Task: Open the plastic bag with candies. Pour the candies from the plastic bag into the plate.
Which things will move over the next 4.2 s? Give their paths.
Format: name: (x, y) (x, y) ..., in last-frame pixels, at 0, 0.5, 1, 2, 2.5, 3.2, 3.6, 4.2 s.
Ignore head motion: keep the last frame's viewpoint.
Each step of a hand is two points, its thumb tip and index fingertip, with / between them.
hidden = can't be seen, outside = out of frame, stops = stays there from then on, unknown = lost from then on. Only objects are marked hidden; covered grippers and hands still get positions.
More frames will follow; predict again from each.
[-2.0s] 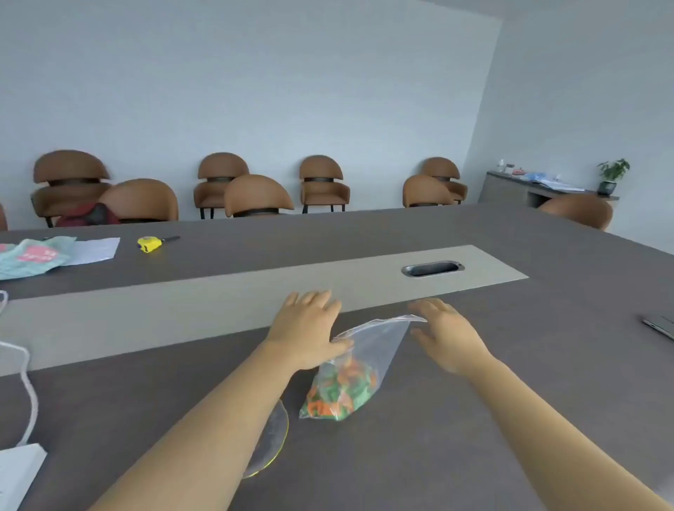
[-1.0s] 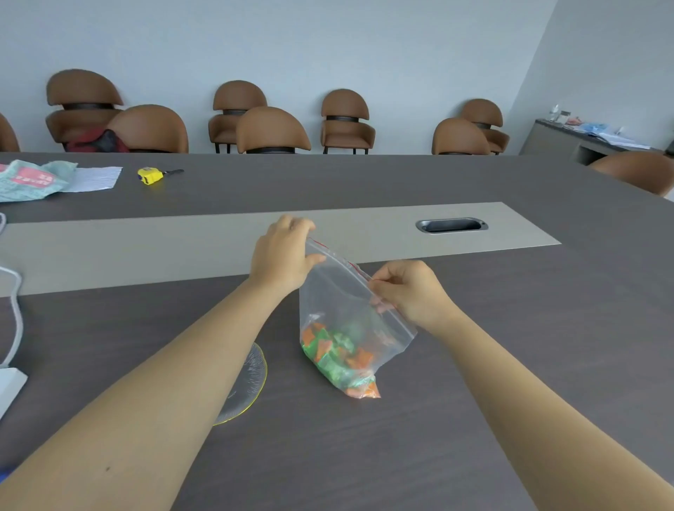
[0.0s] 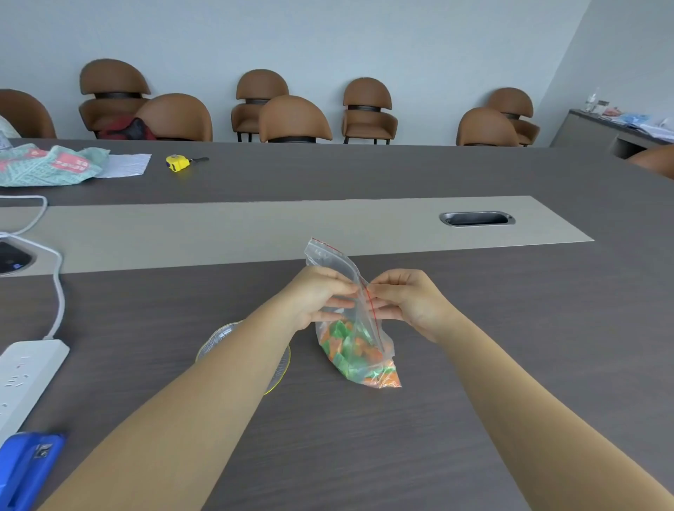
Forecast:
clear plastic zip bag: (351, 316) (353, 307) (336, 304) (346, 308) (340, 318) (248, 412) (245, 410) (239, 399)
green and orange wrapped candies: (357, 353) (354, 349) (334, 346) (343, 347) (344, 361) (252, 463) (250, 461) (245, 454)
left hand: (360, 287)/(361, 288) (301, 256)/(303, 253) (314, 298)/(304, 261) (320, 260)/(323, 264) (324, 307)/(329, 320) (211, 378)/(215, 397) (219, 413)/(222, 424) (222, 443)/(218, 439)
right hand: (364, 290)/(363, 294) (415, 247)/(421, 254) (374, 259)/(377, 235) (355, 301)/(375, 270) (364, 293)/(381, 306) (260, 387)/(266, 375) (265, 413)/(279, 408) (263, 390)/(276, 419)

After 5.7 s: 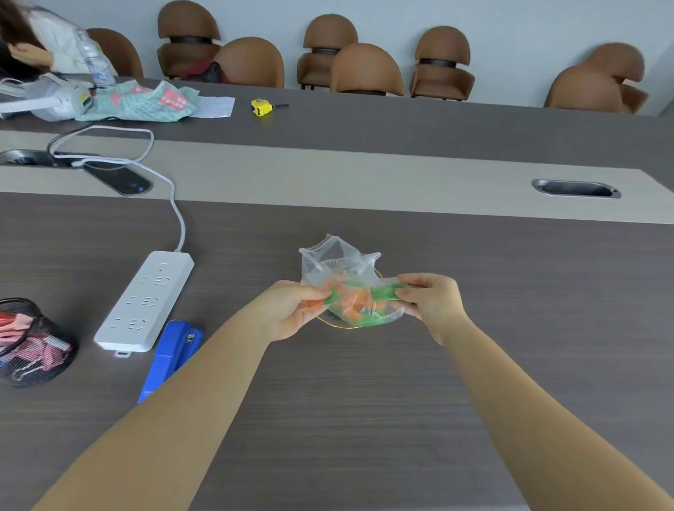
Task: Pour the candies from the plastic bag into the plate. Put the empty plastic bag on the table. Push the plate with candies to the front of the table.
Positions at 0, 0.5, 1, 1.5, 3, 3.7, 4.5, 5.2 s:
clear plastic zip bag: (348, 284) (358, 274) (355, 270) (354, 272) (360, 224) (469, 267) (492, 327) (492, 327)
green and orange wrapped candies: (358, 302) (347, 294) (347, 291) (349, 296) (343, 296) (343, 296) (343, 296) (343, 286)
left hand: (332, 294)/(341, 286) (320, 263)/(325, 268) (327, 248)/(324, 255) (328, 240)/(325, 253) (335, 187)/(317, 180) (448, 293)/(450, 271) (437, 375)/(419, 327) (327, 318)/(301, 279)
right hand: (397, 295)/(390, 281) (411, 248)/(412, 261) (396, 256)/(392, 253) (391, 239)/(386, 258) (401, 180)/(408, 182) (526, 280)/(511, 271) (507, 357)/(506, 326) (357, 314)/(379, 278)

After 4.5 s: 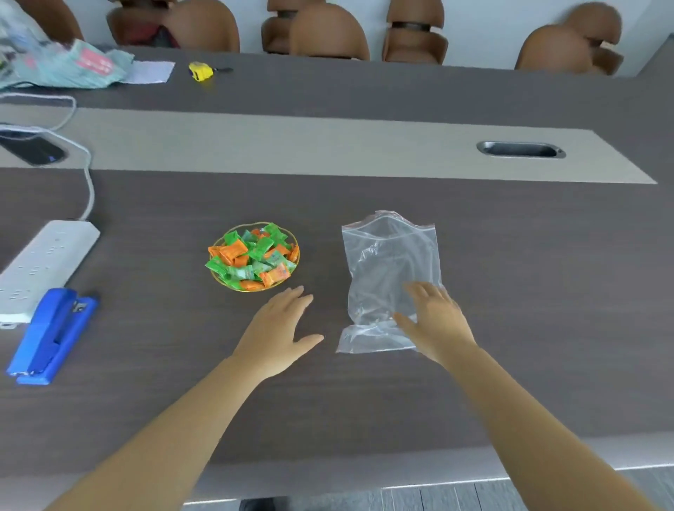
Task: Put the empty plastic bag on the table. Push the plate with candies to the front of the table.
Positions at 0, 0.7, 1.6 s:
green and orange wrapped candies: (253, 258) (246, 249) (265, 147)
gold-rimmed glass plate: (254, 258) (248, 251) (267, 148)
left hand: (322, 329)/(313, 284) (230, 281)/(210, 244) (257, 163)/(243, 155)
right hand: (393, 309)/(401, 279) (259, 275)/(290, 240) (281, 162)/(296, 144)

